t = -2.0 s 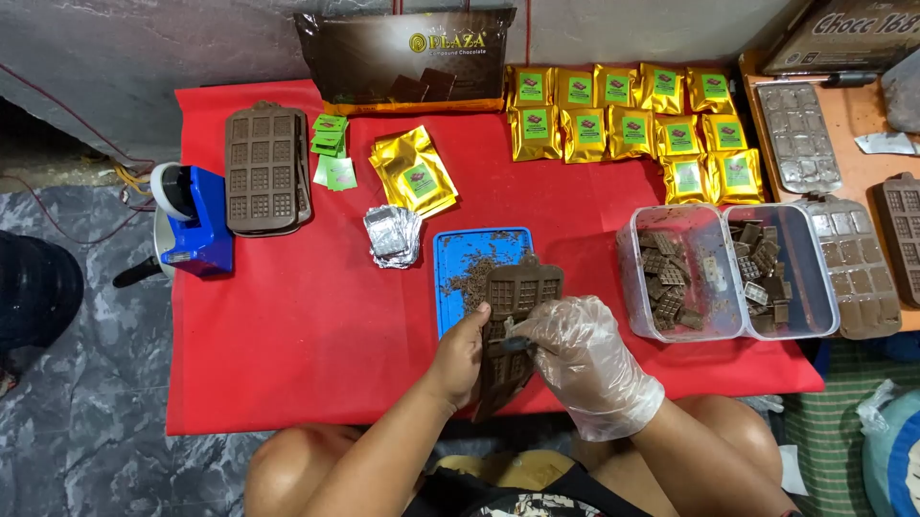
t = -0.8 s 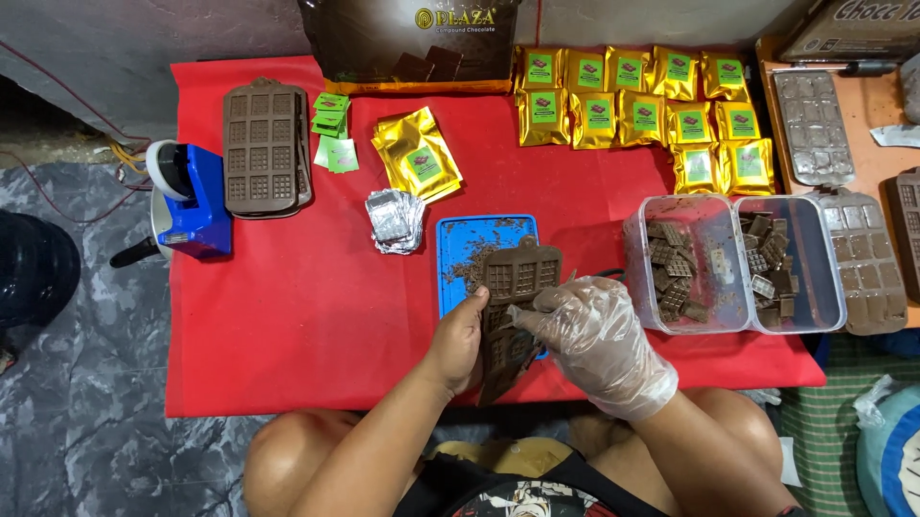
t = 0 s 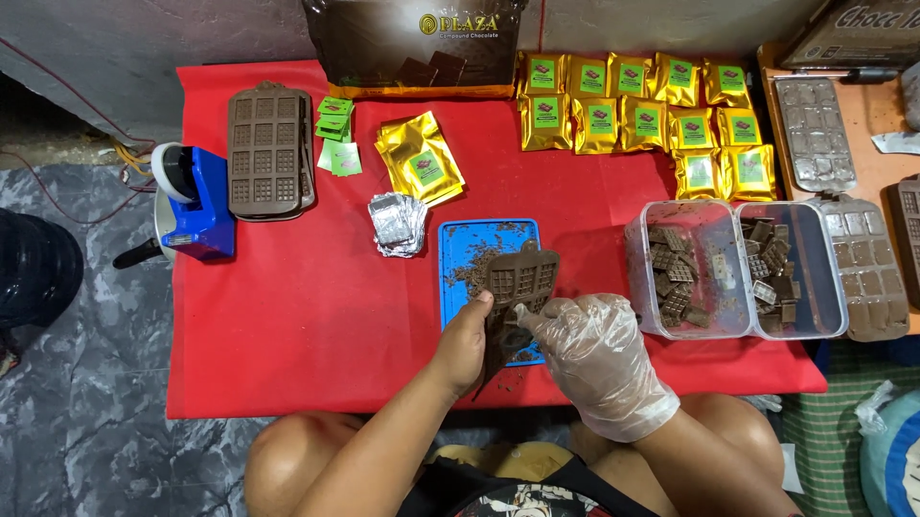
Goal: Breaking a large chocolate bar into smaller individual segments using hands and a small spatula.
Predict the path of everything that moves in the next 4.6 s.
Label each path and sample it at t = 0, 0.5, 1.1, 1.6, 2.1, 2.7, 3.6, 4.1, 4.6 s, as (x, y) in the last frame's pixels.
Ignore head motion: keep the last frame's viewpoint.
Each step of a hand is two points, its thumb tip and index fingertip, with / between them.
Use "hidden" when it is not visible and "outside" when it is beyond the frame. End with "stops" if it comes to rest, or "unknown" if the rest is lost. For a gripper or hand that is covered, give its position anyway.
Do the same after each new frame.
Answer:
brown silicone chocolate mold: (512, 313) (510, 308) (510, 312) (514, 319) (522, 321) (529, 309) stops
black-handled scissors: (517, 322) (521, 321) (528, 323) (537, 315) (542, 310) (555, 303) (548, 311) (550, 303) (552, 298)
left hand: (488, 293)/(516, 293) (495, 294)/(522, 291) (483, 292)/(523, 295) (485, 291)/(525, 292) (510, 341)/(545, 302) (513, 320)/(534, 287) (515, 312)/(536, 266) stops
right hand: (541, 318)/(529, 330) (551, 321)/(537, 332) (543, 320)/(524, 324) (534, 315)/(530, 305) (543, 309)/(538, 304) (572, 310)/(555, 296) (571, 305)/(549, 304) (558, 306)/(559, 302) (552, 308)/(560, 314)

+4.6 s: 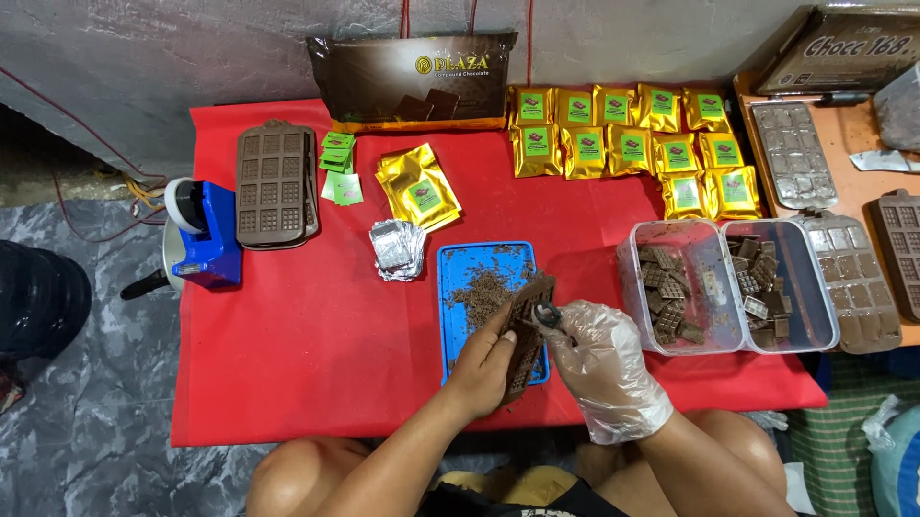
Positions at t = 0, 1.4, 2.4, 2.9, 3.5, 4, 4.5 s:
black-handled scissors: (545, 316) (546, 318) (547, 331) (537, 335) (538, 333) (539, 332) (546, 327)
left hand: (513, 330)/(526, 289) (517, 341)/(533, 306) (501, 320)/(517, 313) (504, 319)/(523, 326) (500, 320)/(523, 323) (513, 323)/(537, 333) (506, 321)/(532, 330)
right hand: (546, 326)/(554, 331) (542, 314)/(539, 313) (555, 329)/(532, 320) (560, 326)/(530, 321) (563, 328)/(536, 319) (565, 322)/(538, 321) (571, 328)/(546, 321)

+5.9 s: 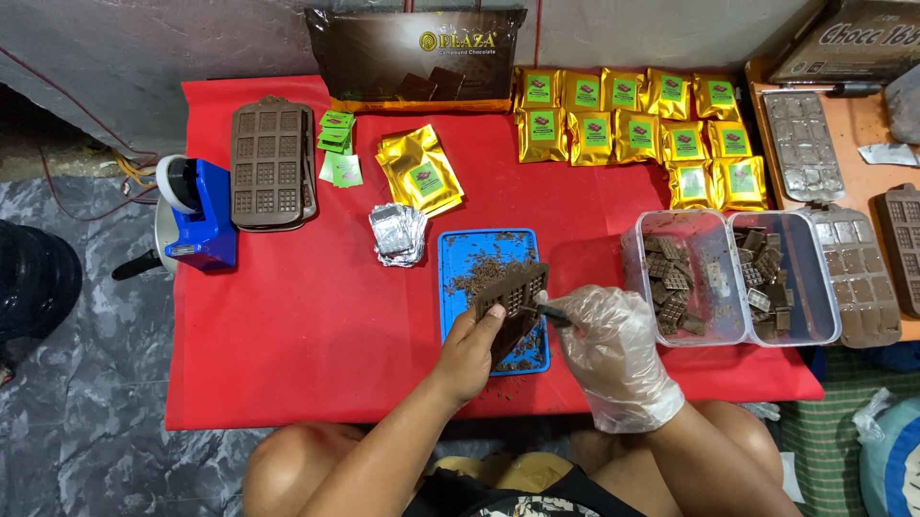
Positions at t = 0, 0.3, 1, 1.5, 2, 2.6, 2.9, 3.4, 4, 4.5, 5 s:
black-handled scissors: (548, 312) (553, 308) (569, 306) (561, 314) (585, 303) (584, 310) (575, 316) (575, 340) (575, 343) (570, 347) (579, 300)
left hand: (498, 303)/(526, 302) (496, 304)/(522, 301) (491, 304)/(507, 302) (495, 303)/(525, 298) (488, 314)/(518, 302) (495, 315)/(529, 296) (496, 315)/(530, 294) (500, 322)/(522, 296) (500, 319)/(523, 296) stops
right hand: (562, 312)/(544, 307) (561, 311)/(554, 309) (563, 303)/(570, 318) (583, 318)/(555, 301) (594, 298)/(578, 285) (592, 297)/(570, 298) (597, 316)/(565, 307) (556, 306)/(544, 312) (557, 300)/(566, 326) (549, 300)/(553, 333) (570, 296)/(596, 330)

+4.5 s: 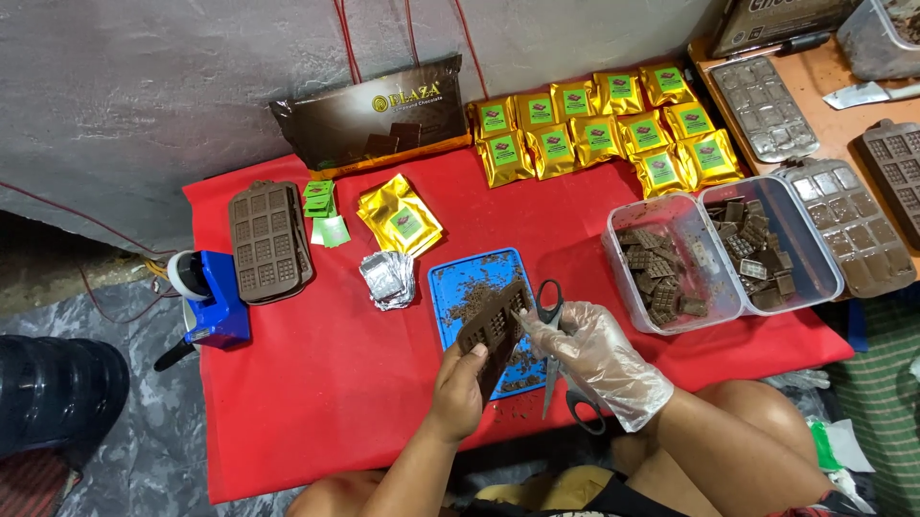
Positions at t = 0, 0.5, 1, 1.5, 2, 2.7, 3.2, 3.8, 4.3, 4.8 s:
brown silicone chocolate mold: (494, 337) (496, 341) (497, 342) (499, 342) (490, 339) (485, 342) (450, 320) (453, 326) (457, 327) (461, 340)
black-handled scissors: (553, 358) (548, 312) (546, 313) (544, 314) (550, 313) (533, 314) (556, 321) (577, 358) (584, 350) (566, 383)
left hand: (484, 344)/(503, 314) (479, 342)/(503, 312) (483, 344)/(504, 310) (482, 346)/(501, 312) (468, 337)/(492, 311) (471, 355)/(497, 333) (429, 329)/(443, 305) (428, 334)/(437, 303) (430, 331)/(439, 303) (427, 330)/(446, 305)
right hand: (524, 317)/(535, 347) (538, 310)/(570, 338) (541, 313)/(561, 333) (545, 313)/(557, 327) (566, 314)/(566, 320) (547, 321)/(540, 318) (539, 322)/(544, 332) (556, 348)/(564, 352) (570, 355)/(577, 348) (568, 360)/(568, 366)

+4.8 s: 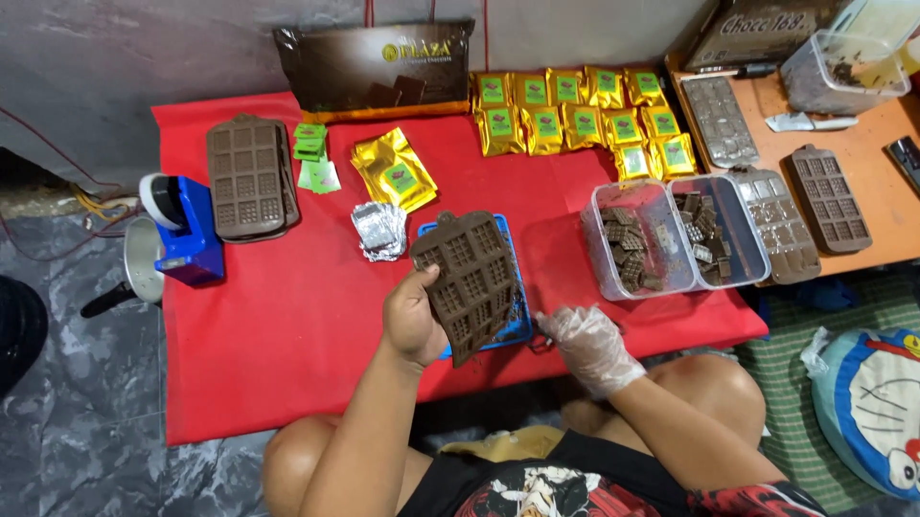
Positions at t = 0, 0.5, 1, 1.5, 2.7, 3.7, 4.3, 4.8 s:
brown silicone chocolate mold: (470, 281) (475, 284) (486, 285) (482, 290) (515, 291) (519, 296) (517, 296) (523, 308)
black-handled scissors: (546, 339) (552, 302) (572, 299) (602, 295) stops
left hand: (439, 269)/(458, 249) (447, 271)/(469, 254) (461, 273)/(480, 255) (473, 262)/(495, 256) (497, 283)/(512, 274) (502, 289)/(511, 286) stops
right hand: (550, 317)/(549, 323) (560, 304)/(556, 291) (522, 286)/(524, 234) (497, 292)/(492, 231) (495, 275)/(510, 216) (514, 282)/(502, 257) (511, 269)/(504, 254) (509, 260)/(499, 237)

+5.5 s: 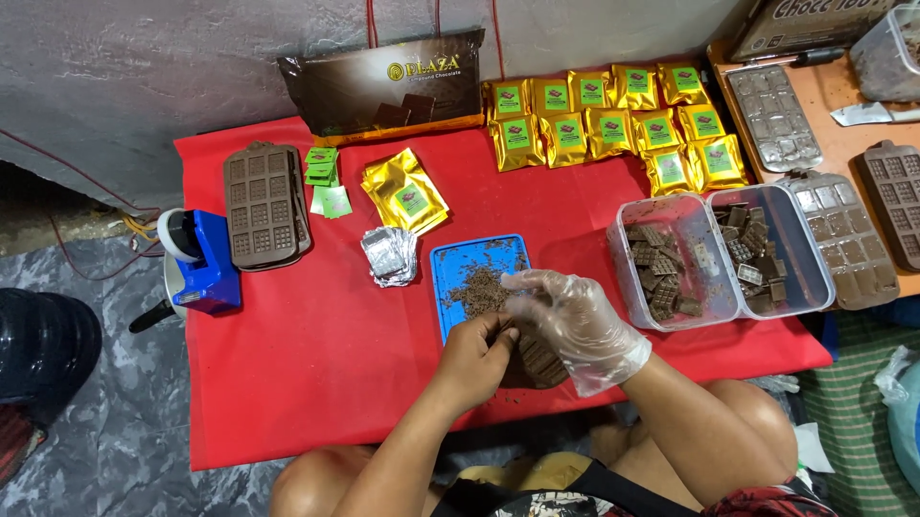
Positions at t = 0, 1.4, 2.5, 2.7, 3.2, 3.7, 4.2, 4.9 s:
brown silicone chocolate mold: (530, 346) (538, 352) (534, 341) (537, 338) (522, 313) (521, 313) (524, 307) (526, 319)
left hand: (516, 330)/(530, 327) (517, 324)/(531, 323) (503, 323)/(516, 306) (503, 324)/(516, 305) (495, 314)/(504, 309) (486, 311)/(496, 300) (496, 316)/(508, 307) (500, 328)/(517, 318)
right hand: (502, 307)/(505, 283) (498, 330)/(500, 266) (501, 338)/(504, 247) (533, 263)/(520, 237) (502, 311)/(569, 222) (518, 314)/(556, 215) (536, 260)/(536, 230) (514, 320)/(523, 242)

